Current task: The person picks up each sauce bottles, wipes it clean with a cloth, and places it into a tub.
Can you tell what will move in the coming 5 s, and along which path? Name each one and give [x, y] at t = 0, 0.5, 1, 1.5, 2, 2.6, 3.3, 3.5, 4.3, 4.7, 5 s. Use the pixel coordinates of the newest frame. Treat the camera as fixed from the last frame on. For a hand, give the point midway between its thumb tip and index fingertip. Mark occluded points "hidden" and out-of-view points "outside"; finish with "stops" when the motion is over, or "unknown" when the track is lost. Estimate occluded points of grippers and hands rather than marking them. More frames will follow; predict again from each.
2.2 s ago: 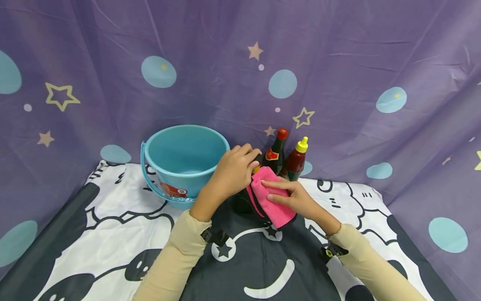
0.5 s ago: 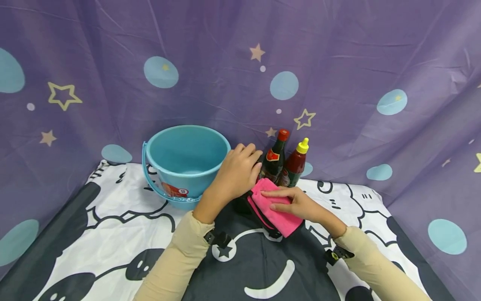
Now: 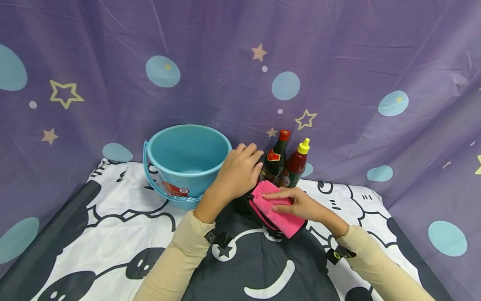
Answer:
pink cloth with black trim: [276, 210] [276, 212] [277, 215] [278, 217] [279, 218] [289, 212] [295, 176] [291, 176] [279, 182] stops
right hand: [262, 203] [262, 206] [262, 211] [263, 214] [262, 216] [272, 208] [291, 168] [289, 168] [270, 171] stops

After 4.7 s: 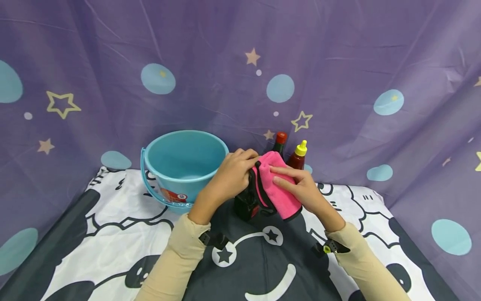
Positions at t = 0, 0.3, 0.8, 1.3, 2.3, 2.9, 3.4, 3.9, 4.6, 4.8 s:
pink cloth with black trim: [276, 184] [275, 185] [275, 188] [274, 202] [275, 209] [277, 212] [277, 213] [278, 213] [279, 220] [278, 218]
right hand: [267, 174] [266, 175] [266, 178] [261, 193] [261, 201] [262, 204] [262, 206] [262, 206] [263, 214] [262, 214]

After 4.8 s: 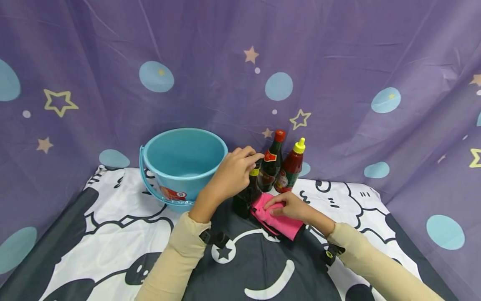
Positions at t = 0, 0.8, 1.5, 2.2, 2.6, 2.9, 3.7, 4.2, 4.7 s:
pink cloth with black trim: [277, 216] [282, 214] [295, 168] [275, 179] [270, 181] [268, 185] [265, 187] [265, 198] [262, 204]
left hand: [254, 160] [254, 162] [252, 160] [247, 161] [245, 162] [244, 161] [245, 160] [250, 161] [251, 160]
right hand: [261, 212] [265, 206] [289, 156] [268, 165] [261, 169] [258, 173] [257, 181] [254, 194] [251, 202]

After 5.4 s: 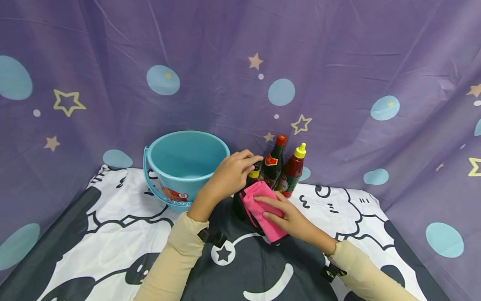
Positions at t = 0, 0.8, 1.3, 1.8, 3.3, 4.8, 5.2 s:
pink cloth with black trim: [264, 212] [266, 221] [267, 221] [268, 223] [272, 184] [268, 204] [268, 209]
right hand: [254, 208] [254, 218] [254, 218] [256, 221] [263, 178] [257, 200] [256, 203]

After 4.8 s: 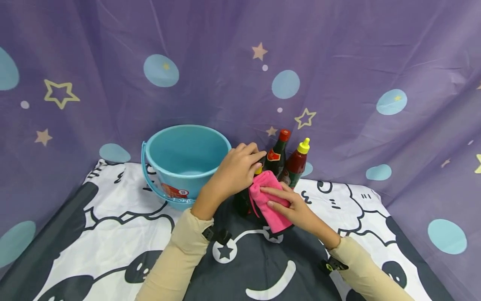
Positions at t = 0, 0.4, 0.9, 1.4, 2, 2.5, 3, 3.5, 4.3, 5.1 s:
pink cloth with black trim: [271, 201] [270, 206] [270, 209] [268, 211] [268, 217] [268, 223] [276, 217] [288, 182] [279, 183] [276, 190]
right hand: [260, 198] [258, 201] [257, 205] [256, 207] [255, 214] [253, 221] [263, 214] [279, 179] [268, 177] [264, 185]

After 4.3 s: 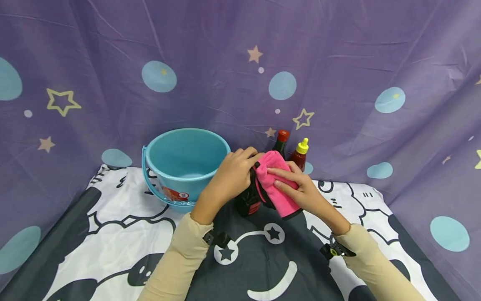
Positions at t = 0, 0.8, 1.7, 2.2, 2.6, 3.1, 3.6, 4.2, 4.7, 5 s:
pink cloth with black trim: [277, 184] [274, 191] [274, 203] [275, 206] [276, 207] [278, 214] [279, 218] [288, 215] [285, 183] [278, 179]
right hand: [267, 178] [263, 187] [262, 199] [262, 202] [263, 204] [263, 211] [265, 216] [273, 215] [274, 182] [267, 173]

